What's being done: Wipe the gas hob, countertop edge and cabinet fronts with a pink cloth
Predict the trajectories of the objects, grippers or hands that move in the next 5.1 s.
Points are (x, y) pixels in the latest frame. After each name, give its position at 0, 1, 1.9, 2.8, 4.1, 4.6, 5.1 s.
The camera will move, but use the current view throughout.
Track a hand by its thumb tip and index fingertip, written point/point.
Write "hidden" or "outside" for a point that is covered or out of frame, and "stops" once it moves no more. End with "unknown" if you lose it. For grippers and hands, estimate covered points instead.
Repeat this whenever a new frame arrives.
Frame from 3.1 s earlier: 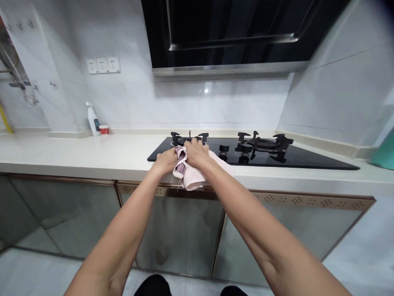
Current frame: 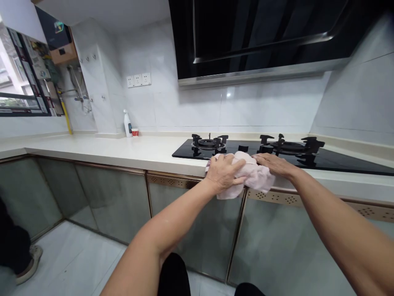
pink cloth: (243, 174) (209, 171) (202, 170) (200, 170) (208, 154) (212, 156) (205, 163)
left hand: (247, 178)/(242, 163) (218, 166)/(208, 157) (204, 165)/(198, 154) (203, 161)/(196, 155) (210, 141)/(203, 146) (209, 143)/(204, 149) (204, 146)/(205, 149)
right hand: (254, 156)/(249, 159) (250, 155)/(247, 159) (250, 158)/(246, 158) (248, 158)/(247, 157) (248, 158)/(247, 157) (243, 149)/(241, 150) (200, 150)/(200, 143)

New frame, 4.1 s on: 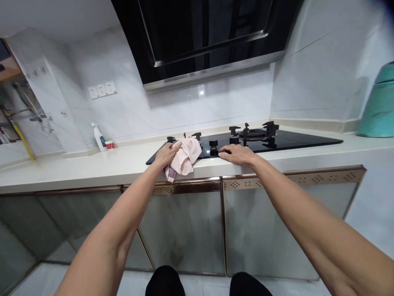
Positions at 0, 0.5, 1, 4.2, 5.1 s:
pink cloth: (184, 156) (187, 157) (181, 166) (160, 168) (164, 171)
left hand: (181, 143)/(177, 149) (180, 146)/(179, 152) (177, 149)/(180, 152) (150, 152)/(155, 153) (147, 150)/(152, 155)
right hand: (219, 154)/(219, 152) (212, 146)/(213, 146) (172, 154)/(172, 148) (150, 160)/(154, 148) (156, 164)/(159, 157)

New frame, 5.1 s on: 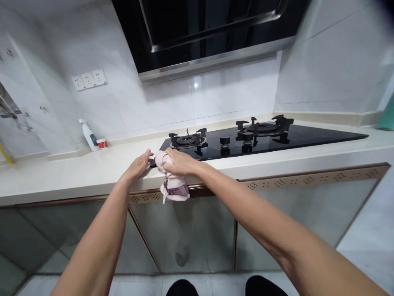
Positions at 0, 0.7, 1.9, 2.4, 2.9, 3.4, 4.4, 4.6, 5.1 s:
pink cloth: (172, 175) (265, 160) (172, 179) (262, 165) (283, 154) (223, 166) (165, 170) (172, 171) (215, 169)
left hand: (150, 150)/(155, 155) (159, 159)/(157, 160) (155, 158)/(156, 161) stops
right hand: (164, 168)/(165, 158) (257, 147)/(261, 141) (169, 189)/(163, 172) (259, 170)/(264, 151) (280, 143)/(287, 135) (214, 156)/(215, 146) (156, 175)/(162, 157) (166, 179)/(171, 159) (213, 178)/(214, 156)

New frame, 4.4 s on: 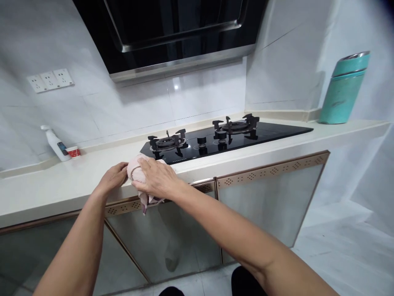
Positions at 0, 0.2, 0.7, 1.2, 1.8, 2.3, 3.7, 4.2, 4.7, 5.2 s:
pink cloth: (142, 177) (150, 177) (192, 170) (243, 158) (193, 170) (143, 183) (176, 176) (217, 163) (156, 178) (159, 178)
left hand: (130, 168)/(133, 167) (131, 167)/(133, 166) (132, 167)/(133, 166) (132, 167)/(134, 166) (133, 166)/(134, 166) (125, 158)/(131, 167) (132, 166)/(133, 166) (133, 167)/(134, 167) (133, 165)/(134, 166) (131, 165)/(133, 168)
right hand: (132, 183)/(139, 163) (143, 186)/(147, 164) (191, 180)/(191, 158) (241, 149)/(244, 136) (182, 163)/(182, 149) (125, 176)/(132, 162) (173, 172)/(174, 161) (213, 156)/(216, 146) (149, 178)/(152, 163) (156, 179)/(155, 165)

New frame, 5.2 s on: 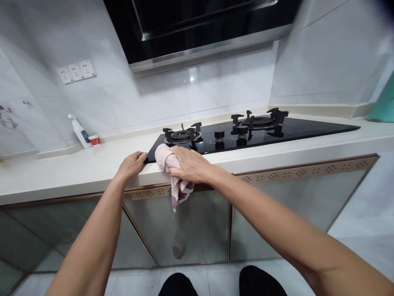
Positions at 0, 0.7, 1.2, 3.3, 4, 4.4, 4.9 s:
pink cloth: (174, 169) (281, 145) (245, 150) hidden (193, 168) (181, 171) (88, 192)
right hand: (171, 169)/(170, 156) (283, 132)/(297, 124) (240, 143)/(250, 132) (205, 151)/(201, 151) (206, 145)/(205, 155) stops

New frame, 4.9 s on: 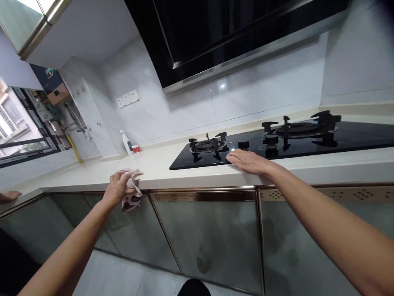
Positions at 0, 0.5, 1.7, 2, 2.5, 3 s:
pink cloth: (130, 187) (184, 186) (224, 184) (263, 177) outside (253, 175)
left hand: (135, 189)/(134, 174) (192, 189)/(189, 170) (201, 180)/(197, 159) (200, 178)/(194, 170) (200, 174)/(192, 169) (212, 177)/(206, 168)

